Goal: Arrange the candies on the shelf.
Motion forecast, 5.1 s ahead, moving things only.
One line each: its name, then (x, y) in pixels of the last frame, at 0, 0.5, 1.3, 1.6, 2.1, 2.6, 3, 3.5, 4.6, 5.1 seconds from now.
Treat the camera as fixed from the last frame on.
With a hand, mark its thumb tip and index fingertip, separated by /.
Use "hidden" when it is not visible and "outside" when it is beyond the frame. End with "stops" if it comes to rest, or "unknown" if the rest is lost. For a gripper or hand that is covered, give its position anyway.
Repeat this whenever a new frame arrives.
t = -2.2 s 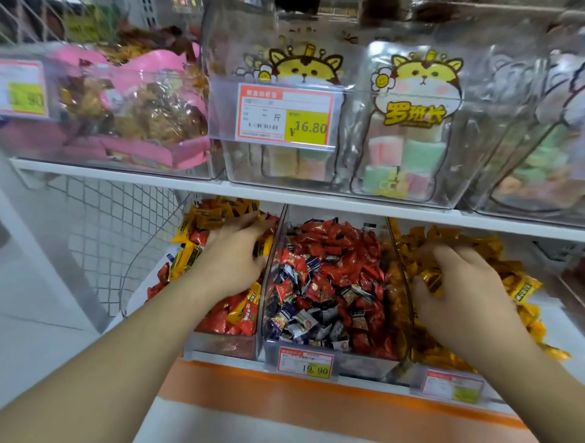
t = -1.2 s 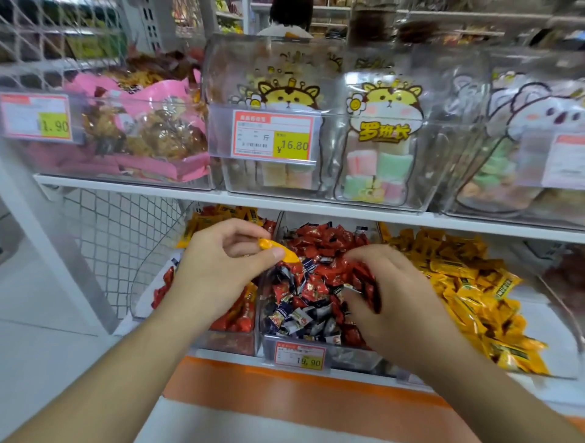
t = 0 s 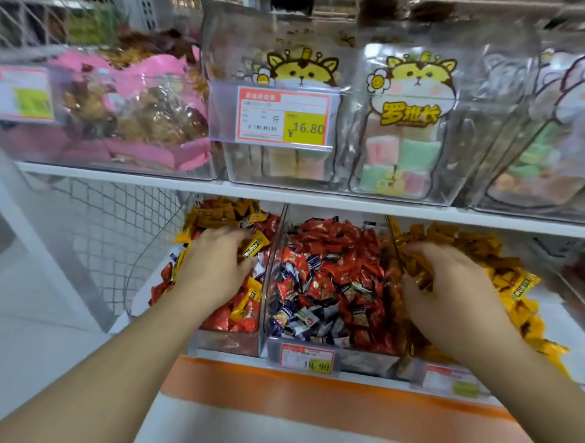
yellow wrapped candy: (255, 244) (286, 245) hidden hidden hidden hidden hidden hidden hidden hidden
yellow wrapped candy: (246, 299) (246, 299) (246, 299) (254, 294) (243, 249) (374, 272) hidden hidden hidden hidden
yellow wrapped candy: hidden hidden hidden hidden hidden hidden hidden (258, 304) (335, 275) (369, 274)
left hand: (255, 259)/(248, 232) (282, 259)/(281, 233) (240, 264)/(252, 256) (257, 281)/(258, 275) (228, 228)/(234, 231) (335, 276)/(342, 276) (246, 266)/(253, 266) (253, 306)/(264, 291) (315, 268)/(325, 267) (349, 269)/(359, 265)
right hand: (406, 283)/(404, 253) (365, 292)/(364, 236) (419, 276)/(430, 245) (398, 293)/(394, 265) (392, 293)/(386, 264) (372, 285)/(370, 258) (415, 290)/(425, 260) (383, 305)/(382, 273) (344, 295)/(340, 270) (364, 290)/(364, 280)

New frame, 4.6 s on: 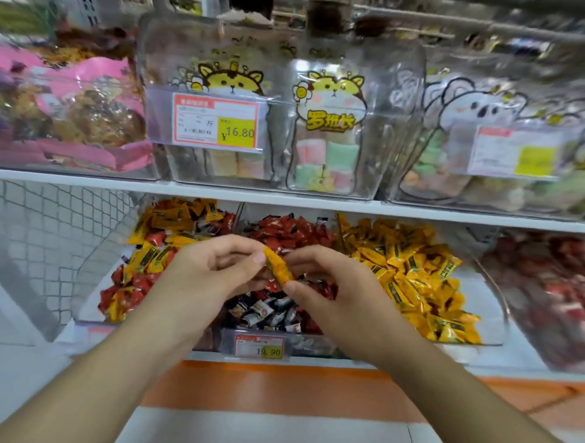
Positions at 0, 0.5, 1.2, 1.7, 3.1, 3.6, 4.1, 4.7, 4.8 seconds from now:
yellow wrapped candy: (277, 265) (308, 263) hidden hidden hidden hidden hidden hidden hidden
yellow wrapped candy: hidden hidden hidden (191, 320) hidden (186, 308) (195, 266) hidden hidden
left hand: (259, 260)/(269, 258) (291, 260)/(299, 255) (205, 302)/(209, 292) (191, 294)/(199, 293) (190, 319)/(201, 310) (193, 300)/(202, 284) (191, 253)/(200, 239) (253, 273)/(264, 265) (245, 271)/(257, 264)
right hand: (285, 283)/(282, 261) (305, 277)/(304, 268) (322, 277)/(323, 247) (312, 289)/(307, 260) (245, 322)/(201, 284) (245, 325)/(201, 283) (224, 306)/(228, 254) (392, 242)/(400, 234) (388, 248)/(396, 233)

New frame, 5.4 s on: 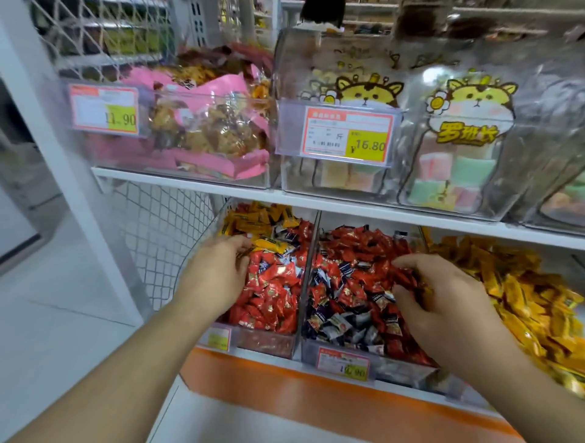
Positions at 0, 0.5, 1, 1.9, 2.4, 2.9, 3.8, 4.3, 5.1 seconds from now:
yellow wrapped candy: hidden hidden (253, 256) (387, 294) (473, 274) hidden hidden hidden hidden
yellow wrapped candy: hidden hidden hidden (343, 290) (370, 290) (443, 264) hidden hidden hidden
yellow wrapped candy: (271, 245) (271, 245) (271, 245) (271, 245) (271, 245) (271, 245) (273, 246) (360, 292) hidden
left hand: (246, 258)/(253, 242) (250, 259)/(241, 239) (252, 265)/(247, 251) (357, 299)/(377, 283) (380, 309)/(388, 285) (395, 310)/(390, 254) (268, 253)/(273, 233) (363, 304)/(379, 273) (306, 267)/(312, 250)
right hand: (393, 291)/(393, 262) (393, 304)/(389, 277) (386, 310)/(378, 284) (380, 285)/(383, 287) (452, 272)/(452, 257) (465, 259)/(466, 272) (395, 291)/(390, 276) (381, 292)/(380, 280) (410, 283)/(414, 256)

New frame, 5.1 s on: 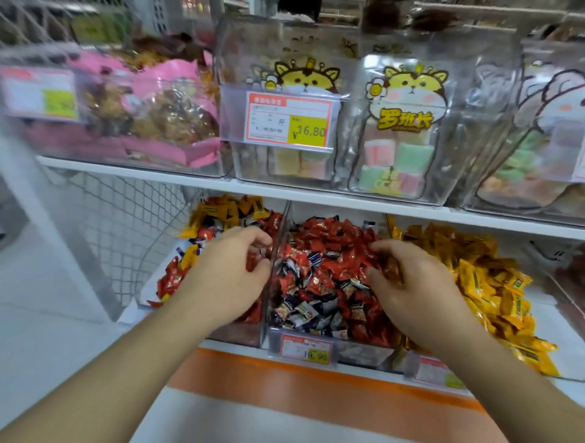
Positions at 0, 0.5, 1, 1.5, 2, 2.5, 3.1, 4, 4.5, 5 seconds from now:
yellow wrapped candy: hidden hidden hidden (232, 225) (322, 264) hidden hidden hidden hidden hidden
yellow wrapped candy: hidden hidden hidden (224, 238) (325, 288) (346, 289) (365, 267) hidden hidden hidden
yellow wrapped candy: hidden hidden hidden hidden hidden hidden hidden (246, 214) (245, 218) (244, 234)
left hand: (268, 257)/(274, 239) (235, 228)/(228, 197) (229, 230)/(233, 218) (223, 221)/(226, 218) (316, 271)/(318, 258) (344, 272)/(337, 253) (345, 277)/(337, 252) (248, 225)/(246, 202) (248, 229)/(251, 209) (257, 246)/(255, 219)
right hand: (368, 269)/(372, 243) (348, 270)/(351, 246) (351, 273)/(350, 250) (351, 275)/(350, 249) (340, 293)/(324, 257) (439, 251)/(452, 244) (374, 279)/(372, 265) (352, 279)/(352, 257) (353, 280)/(352, 260) (346, 291)/(337, 262)

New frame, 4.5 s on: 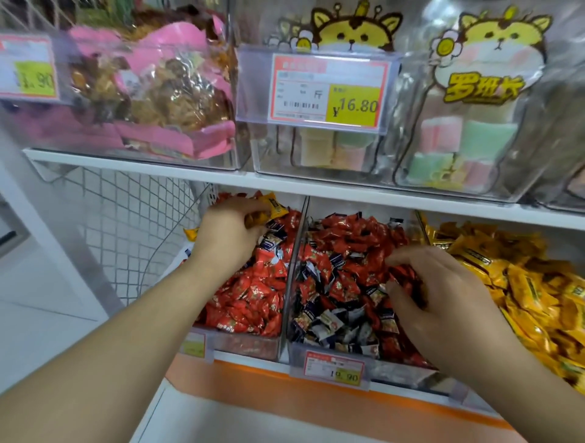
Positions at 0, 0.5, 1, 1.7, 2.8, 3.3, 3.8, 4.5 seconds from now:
yellow wrapped candy: (260, 216) (262, 237) (401, 298) hidden hidden hidden hidden hidden
yellow wrapped candy: hidden (282, 270) (414, 353) (385, 294) hidden hidden hidden hidden
yellow wrapped candy: hidden (275, 205) (275, 205) (275, 205) (275, 205) (273, 214) (311, 259) hidden
left hand: (264, 228)/(266, 206) (278, 250)/(275, 219) (413, 338)/(415, 287) (403, 297)/(390, 277) (282, 224)/(284, 214) (256, 214)/(275, 208) (312, 272)/(317, 241) (393, 300)/(404, 261)
right hand: (388, 289)/(386, 265) (384, 303)/(372, 269) (414, 314)/(406, 292) (399, 316)/(405, 275) (390, 292)/(403, 243) (391, 294)/(394, 245) (401, 308)/(383, 248) (515, 258)/(523, 252)

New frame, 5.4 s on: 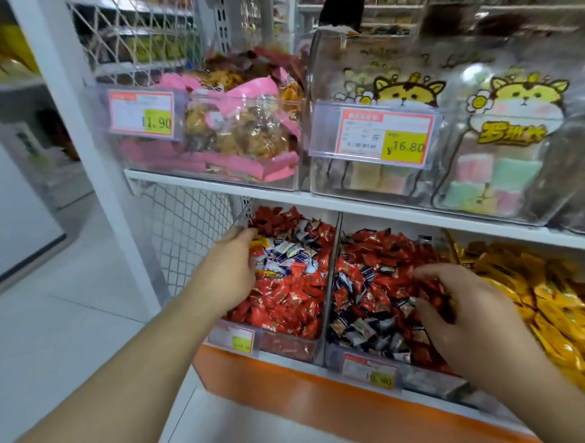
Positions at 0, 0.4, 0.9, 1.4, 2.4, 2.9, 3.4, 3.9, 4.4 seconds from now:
yellow wrapped candy: (259, 246) (263, 248) (411, 292) hidden hidden hidden hidden hidden hidden
yellow wrapped candy: (263, 278) (263, 278) (263, 278) (263, 278) (253, 273) (259, 262) (359, 268) (464, 290) (519, 298)
yellow wrapped candy: hidden hidden hidden hidden hidden hidden (323, 293) (414, 315) (422, 309)
left hand: (251, 258)/(257, 228) (258, 255)/(268, 237) (410, 295)/(411, 287) (412, 294)/(421, 287) (243, 273)/(256, 256) (244, 259)/(251, 253) (335, 268)/(340, 258) (420, 295)/(411, 276) (422, 290)/(416, 280)
right hand: (415, 310)/(411, 276) (415, 308)/(405, 283) (415, 307)/(406, 276) (521, 284)/(520, 257) (369, 303)/(360, 268) (385, 304)/(375, 281) (392, 301)/(393, 255) (443, 294)/(449, 282) (474, 287)/(469, 267)

